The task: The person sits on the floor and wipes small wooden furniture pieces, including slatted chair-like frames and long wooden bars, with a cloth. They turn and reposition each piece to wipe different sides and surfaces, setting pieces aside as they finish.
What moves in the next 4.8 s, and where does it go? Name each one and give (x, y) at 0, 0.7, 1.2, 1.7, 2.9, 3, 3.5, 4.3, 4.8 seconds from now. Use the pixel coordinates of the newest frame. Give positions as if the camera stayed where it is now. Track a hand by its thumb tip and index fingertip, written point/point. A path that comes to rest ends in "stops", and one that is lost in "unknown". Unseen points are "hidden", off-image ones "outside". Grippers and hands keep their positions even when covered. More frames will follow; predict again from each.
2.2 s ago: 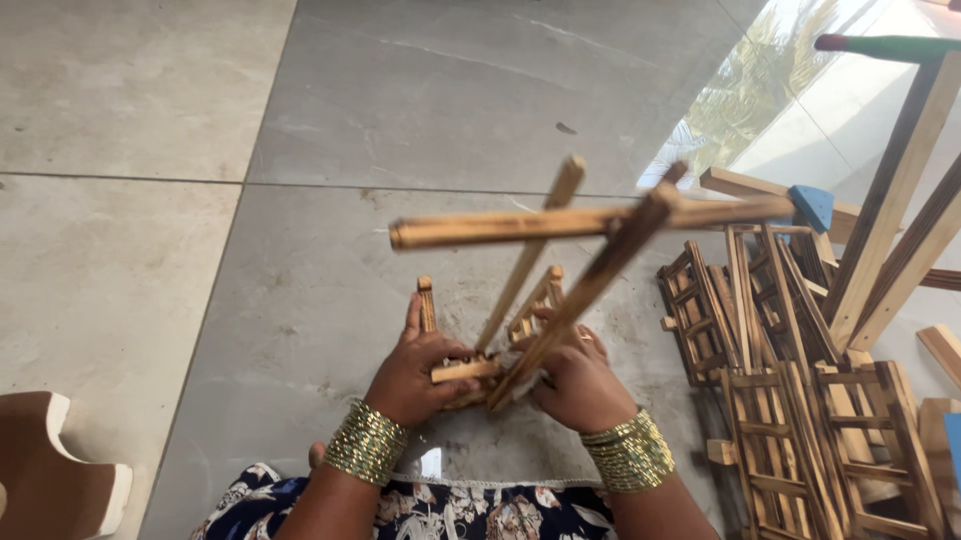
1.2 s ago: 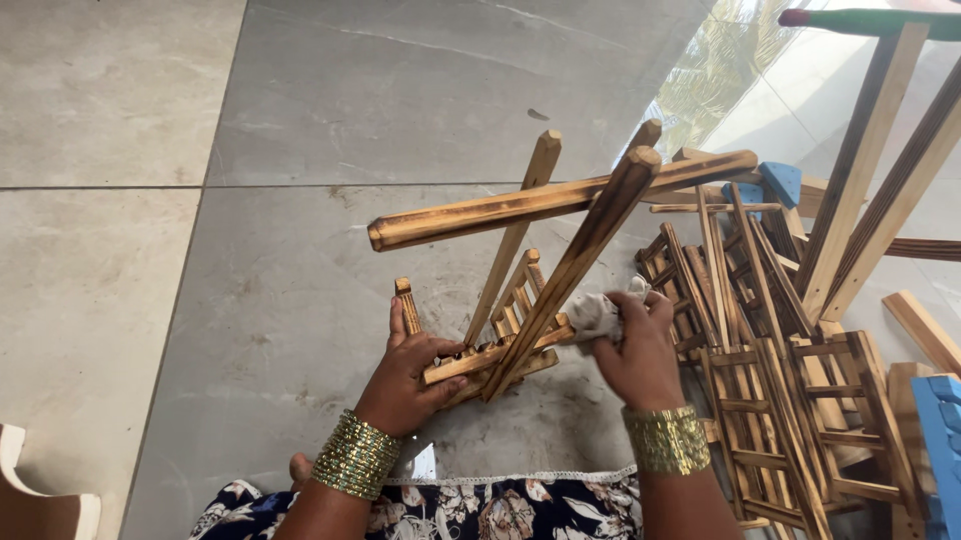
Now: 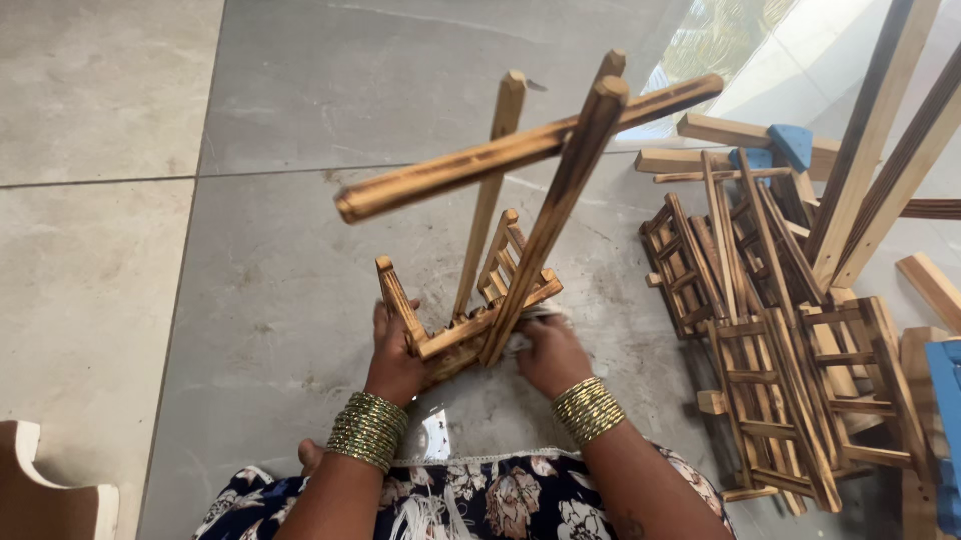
wooden toy cart frame with long shafts: (483, 318) (485, 313) (432, 264) (409, 244) (390, 233) (409, 240) (391, 238) (434, 261) (385, 244)
off-white wiping cloth: (544, 315) (573, 302) (512, 301) (536, 300) (550, 314) (532, 297) (457, 343) (528, 295) (453, 354)
left hand: (454, 350)/(416, 297) (456, 355)/(440, 336) (424, 316)/(410, 304) (391, 315)/(391, 301) (376, 316)/(363, 296) (395, 323)/(381, 303) (377, 330)/(361, 307) (416, 345)/(407, 322) (377, 323)/(371, 316)
right hand: (527, 349)/(516, 333) (566, 317)/(570, 292) (514, 342)/(512, 305) (545, 299)/(543, 276) (559, 326)/(559, 305) (569, 286)/(572, 281) (448, 400)/(449, 383) (532, 319)/(542, 295) (477, 367)/(476, 333)

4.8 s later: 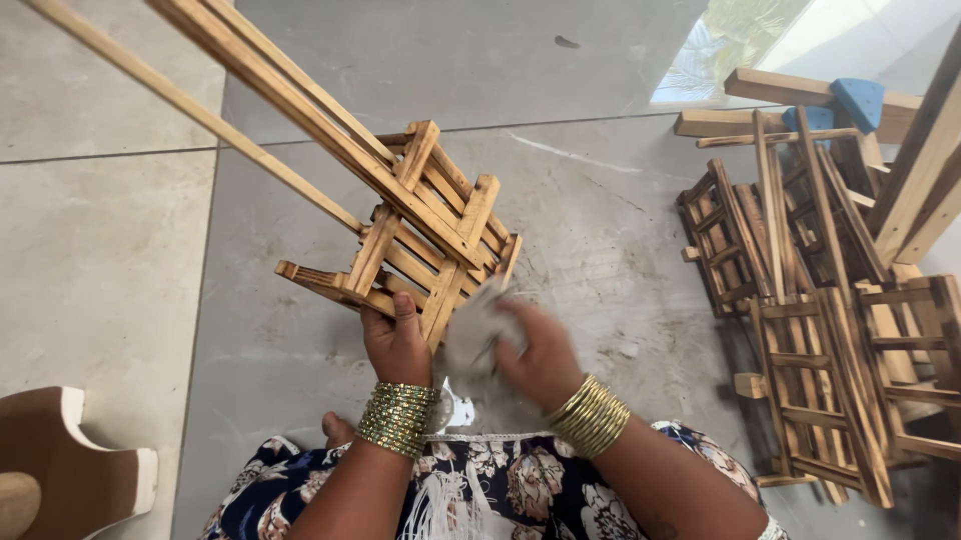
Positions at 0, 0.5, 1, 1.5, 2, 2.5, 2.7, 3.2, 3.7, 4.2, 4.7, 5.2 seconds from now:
wooden toy cart frame with long shafts: (408, 213) (433, 233) (419, 222) (500, 259) (499, 265) (489, 257) (510, 260) (485, 261) (475, 267) (478, 273) (495, 278) (486, 278)
off-white wiping cloth: (478, 327) (511, 304) (488, 282) (516, 302) (510, 355) (497, 333) (487, 344) (565, 286) (582, 252) (574, 245) (553, 278) (571, 279)
left hand: (401, 294)/(395, 287) (420, 312)/(425, 306) (415, 300)/(415, 292) (444, 313)/(461, 298) (438, 308)/(457, 294) (436, 303)/(459, 286) (451, 309)/(475, 296) (424, 320)/(445, 280) (440, 303)/(440, 289) (440, 309)/(439, 296) (454, 315)/(451, 298) (437, 309)/(421, 274)
right hand: (502, 341)/(501, 305) (502, 332)/(503, 298) (508, 314)/(509, 273) (539, 335)/(523, 312) (530, 346)/(506, 313) (514, 345)/(502, 306) (491, 343)/(504, 293) (575, 294)/(563, 281) (607, 265)/(595, 243) (589, 263)/(597, 235) (554, 299)/(559, 275) (563, 307)/(562, 249)

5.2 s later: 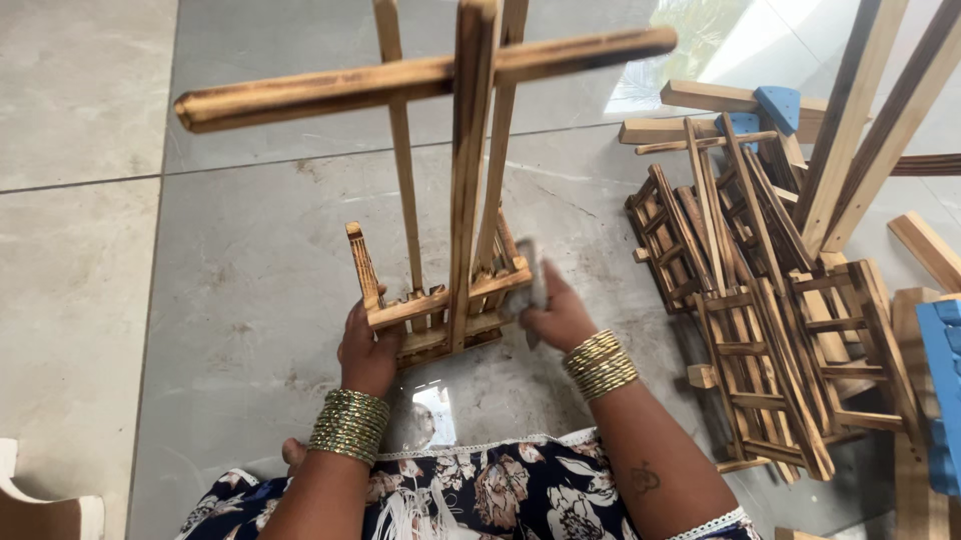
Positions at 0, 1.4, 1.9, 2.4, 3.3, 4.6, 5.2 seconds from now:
wooden toy cart frame with long shafts: (447, 293) (370, 308) (376, 321) (364, 321) (384, 314) (393, 317) (398, 322)
off-white wiping cloth: (530, 288) (435, 363) (484, 328) (541, 254) (466, 351) (467, 326) (459, 301)
left hand: (399, 327)/(381, 293) (379, 315)/(373, 308) (392, 334)/(394, 330) (378, 333)/(382, 331) (387, 334)/(369, 304) (399, 334)/(379, 302) (408, 337)/(388, 305)
right hand: (525, 316)/(519, 259) (460, 368)/(447, 356) (492, 326)/(479, 305) (543, 294)/(542, 249) (472, 374)/(443, 356) (472, 329)/(464, 322) (469, 313)/(470, 305)

